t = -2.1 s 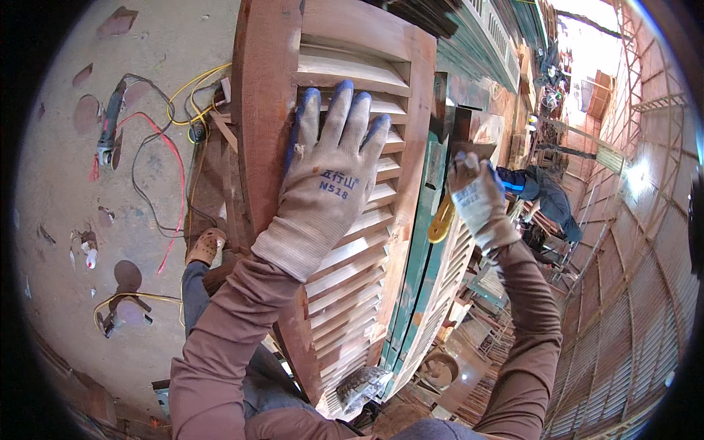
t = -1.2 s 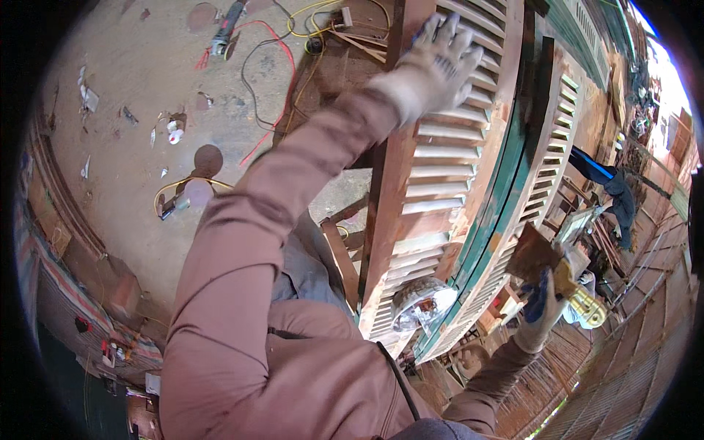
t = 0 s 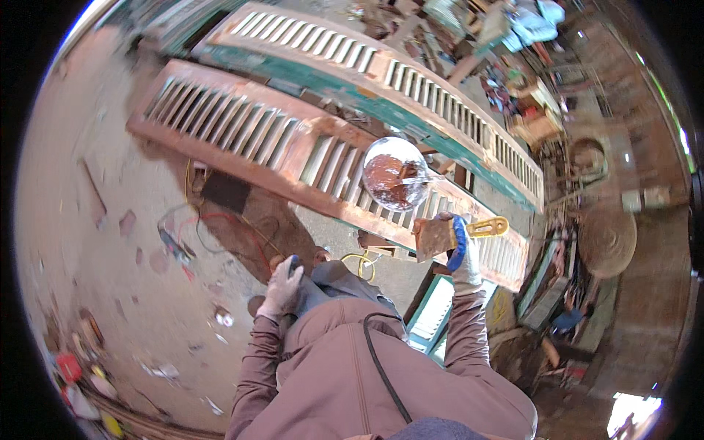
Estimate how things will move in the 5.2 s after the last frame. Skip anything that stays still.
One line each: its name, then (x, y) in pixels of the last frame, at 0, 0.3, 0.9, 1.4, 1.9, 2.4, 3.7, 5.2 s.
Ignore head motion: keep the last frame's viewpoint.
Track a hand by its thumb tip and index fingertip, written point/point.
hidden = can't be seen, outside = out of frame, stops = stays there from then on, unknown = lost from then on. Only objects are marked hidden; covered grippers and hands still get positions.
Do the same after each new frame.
yellow-handled putty scraper: (460, 232) (460, 264) (450, 226) (450, 218) (467, 274) (489, 269) hidden hidden
metal bowl of brown filler: (396, 174) (396, 174) (379, 179) (438, 193) (451, 253) (471, 238) (456, 240) (456, 240)
louvered wooden shutter with green edges: (435, 101) (435, 101) (435, 101) (435, 101) (435, 101) (435, 101) (425, 101) (421, 121)
left hand: (301, 269)/(293, 256) (335, 231)/(333, 213) (341, 174)/(341, 174) (416, 175)/(412, 178) (434, 234)/(432, 226) (402, 148)/(395, 151) (395, 109)/(398, 117) (403, 129)/(405, 139)
right hand: (459, 222)/(445, 216) (457, 252)/(454, 246) (452, 227)/(454, 227) (447, 214)/(446, 222) (463, 273)/(469, 274) (489, 261)/(493, 243) (461, 111)/(466, 105) (454, 105)/(456, 110)

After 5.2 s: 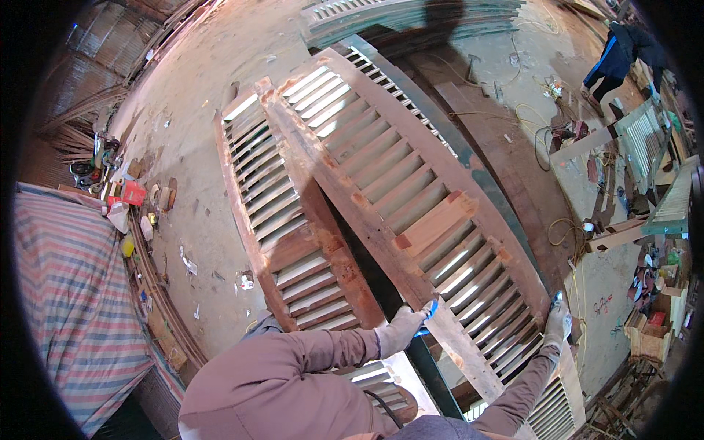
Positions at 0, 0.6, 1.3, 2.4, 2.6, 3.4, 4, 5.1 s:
louvered wooden shutter with green edges: (482, 299) (510, 318) (505, 378) outside outside outside outside outside
left hand: (434, 300)/(435, 308) (427, 286)/(426, 305) (427, 295)/(438, 307) (451, 377)/(475, 354) (448, 354)/(485, 346) (364, 341)/(408, 349) (354, 380)/(399, 365) (364, 382)/(410, 379)
right hand: (558, 297)/(559, 302) (551, 292)/(552, 304) (537, 347)/(560, 350) (501, 421)/(528, 415) (503, 428)/(513, 416) outside outside outside

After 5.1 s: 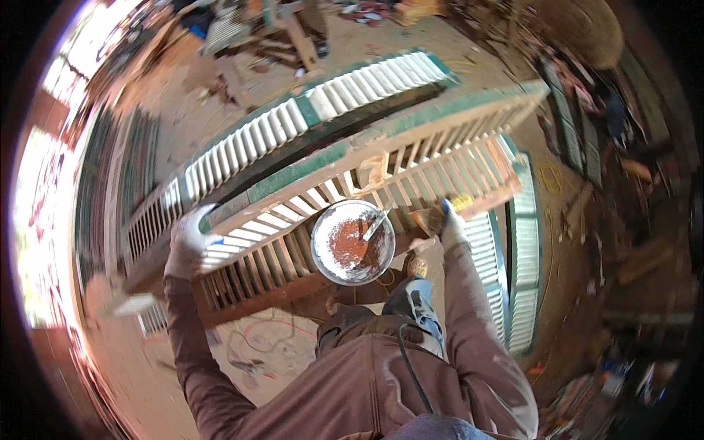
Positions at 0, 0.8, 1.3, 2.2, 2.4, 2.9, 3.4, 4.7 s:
yellow-handled putty scraper: (444, 211) (406, 239) (370, 263) (367, 192) (368, 206) (382, 194) (404, 193) (389, 279)
louvered wooden shutter with green edges: (303, 192) (299, 197) (284, 202) (297, 195) (296, 196) (292, 195) (286, 198) (282, 200)
left hand: (222, 238)/(213, 205) (231, 231)/(216, 203) (232, 233)/(217, 203) (234, 235)/(219, 212) (235, 236)/(218, 215) (236, 234)/(219, 216) (234, 234)/(218, 218) (236, 233)/(216, 210)
right hand: (447, 200)/(441, 203) (389, 240)/(395, 233) (364, 265)/(360, 257) (365, 177)/(363, 154) (370, 197)/(369, 177) (375, 195)/(365, 162) (377, 182)/(366, 157) (389, 274)/(387, 273)

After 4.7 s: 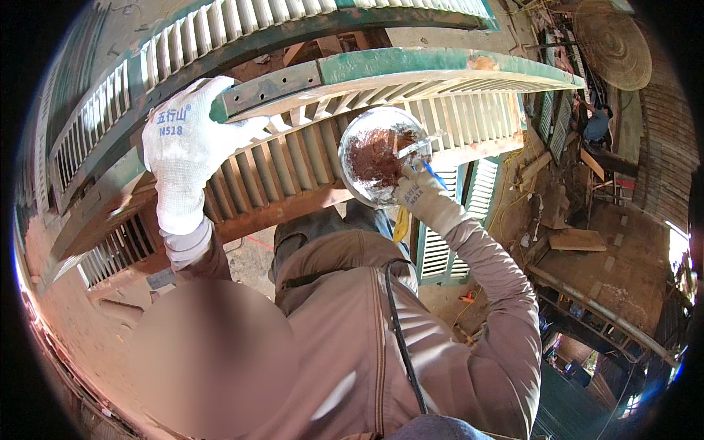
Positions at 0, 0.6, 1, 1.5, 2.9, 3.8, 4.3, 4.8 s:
yellow-handled putty scraper: (404, 200) (537, 158) (477, 127) (465, 135) (477, 116) (494, 114) (516, 87) (525, 108)
left hand: (257, 122)/(226, 79) (266, 125)/(228, 88) (256, 129)/(228, 89) (256, 127)/(227, 89) (251, 133)/(226, 101) (251, 126)/(222, 94) (256, 123)/(226, 92) (261, 123)/(232, 90)
right hand: (412, 197)/(407, 193) (524, 154)/(521, 140) (477, 112)/(480, 90) (472, 118)/(470, 88) (489, 116)/(500, 91) (496, 115)/(498, 82) (505, 90)/(513, 70) (523, 109)/(524, 98)

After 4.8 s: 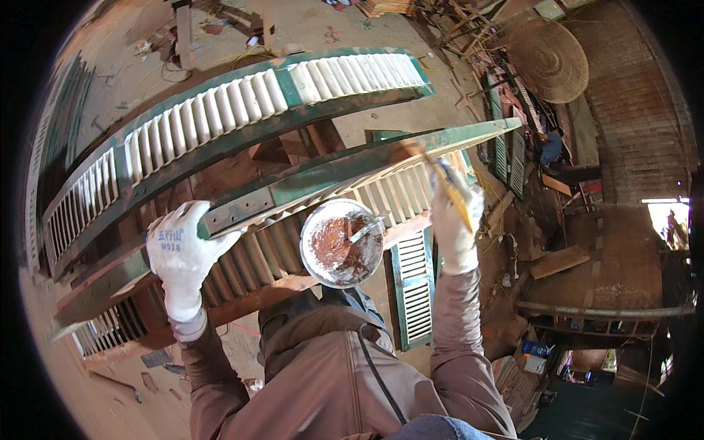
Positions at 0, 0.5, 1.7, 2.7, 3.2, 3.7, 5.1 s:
yellow-handled putty scraper: (442, 179) (367, 253) (334, 259) (386, 264) (356, 273) (397, 226) (525, 137)
louvered wooden shutter with green edges: (308, 189) (299, 196) (280, 199) (294, 196) (295, 195) (301, 186) (338, 176)
left hand: (232, 233)/(207, 208) (231, 230)/(209, 209) (217, 228)/(201, 212) (234, 230)/(205, 206) (231, 232)/(203, 205) (218, 230)/(197, 202) (181, 258)/(158, 231)
right hand: (441, 181)/(440, 170) (352, 241)/(355, 216) (322, 240)/(312, 209) (368, 256)/(359, 239) (365, 273)/(364, 269) (390, 243)/(382, 235) (524, 137)/(523, 128)

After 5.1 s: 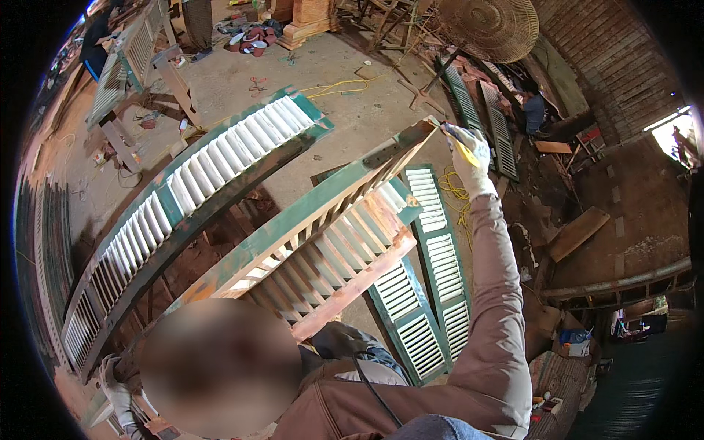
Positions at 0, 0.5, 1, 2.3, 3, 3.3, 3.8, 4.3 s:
yellow-handled putty scraper: (454, 141) (457, 131) (451, 114) (131, 421) (132, 429) (133, 433) (135, 426) (115, 422)
louvered wooden shutter with green edges: (248, 269) (243, 274) (211, 295) (129, 380) (112, 392) (108, 398) (107, 402) (102, 403)
left hand: (135, 378)/(115, 363) (133, 376)/(115, 362) (135, 374)/(117, 359) (106, 406)/(85, 395) (105, 409)/(84, 395) unknown
right hand: (453, 141)/(446, 128) (457, 133)/(451, 125) (443, 116)/(449, 109) (127, 412)/(111, 406) (126, 414)/(111, 411) (127, 417)/(113, 415) (128, 413)/(115, 407) (112, 417)/(102, 406)

